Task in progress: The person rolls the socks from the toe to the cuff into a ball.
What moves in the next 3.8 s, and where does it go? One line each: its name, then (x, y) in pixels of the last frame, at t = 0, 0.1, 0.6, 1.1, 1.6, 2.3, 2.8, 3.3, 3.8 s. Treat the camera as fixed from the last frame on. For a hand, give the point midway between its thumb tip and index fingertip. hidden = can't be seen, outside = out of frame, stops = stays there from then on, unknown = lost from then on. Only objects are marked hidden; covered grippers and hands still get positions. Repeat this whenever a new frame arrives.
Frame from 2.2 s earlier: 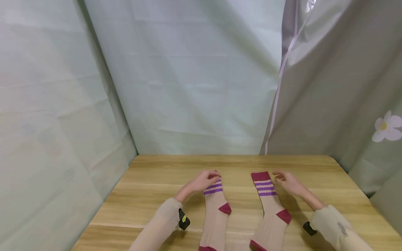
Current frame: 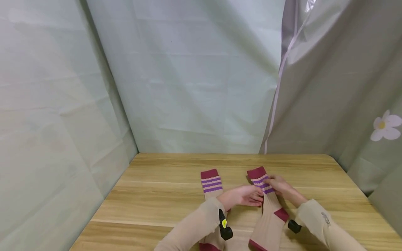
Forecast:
beige sock with purple stripes and maroon cuff: (271, 209) (272, 209) (268, 208) (266, 206) (259, 205) (252, 204) (246, 203) (239, 201) (232, 201)
left hand: (257, 196) (258, 197) (257, 207) (253, 209) (248, 213) (239, 210) (233, 205) (229, 207) (221, 207)
right hand: (258, 181) (259, 180) (259, 176) (257, 172) (252, 170) (245, 169) (240, 169) (233, 168) (228, 168)

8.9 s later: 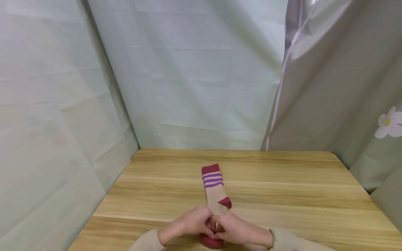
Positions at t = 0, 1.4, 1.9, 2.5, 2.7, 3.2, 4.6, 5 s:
beige sock with purple stripes and maroon cuff: (217, 205) (217, 204) (217, 202) (217, 202) (217, 201) (216, 198) (215, 194) (215, 194)
beige sock with purple stripes and maroon cuff: hidden (216, 205) (215, 204) (215, 203) (216, 203) (214, 200) (214, 196) (213, 195)
left hand: (208, 235) (203, 237) (201, 229) (199, 225) (199, 224) (205, 230) (204, 213) (207, 220)
right hand: (207, 235) (209, 242) (212, 234) (208, 233) (210, 232) (207, 228) (212, 221) (214, 217)

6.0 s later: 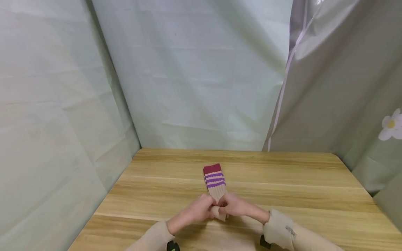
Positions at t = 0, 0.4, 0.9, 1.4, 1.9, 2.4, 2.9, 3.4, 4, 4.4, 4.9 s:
left hand: (208, 215) (208, 213) (207, 212) (211, 207) (210, 212) (211, 209) (209, 207) (209, 204) (208, 198) (209, 195) (212, 196)
right hand: (211, 213) (211, 208) (214, 214) (215, 212) (217, 209) (215, 209) (214, 207) (213, 204) (213, 202) (216, 205) (216, 205)

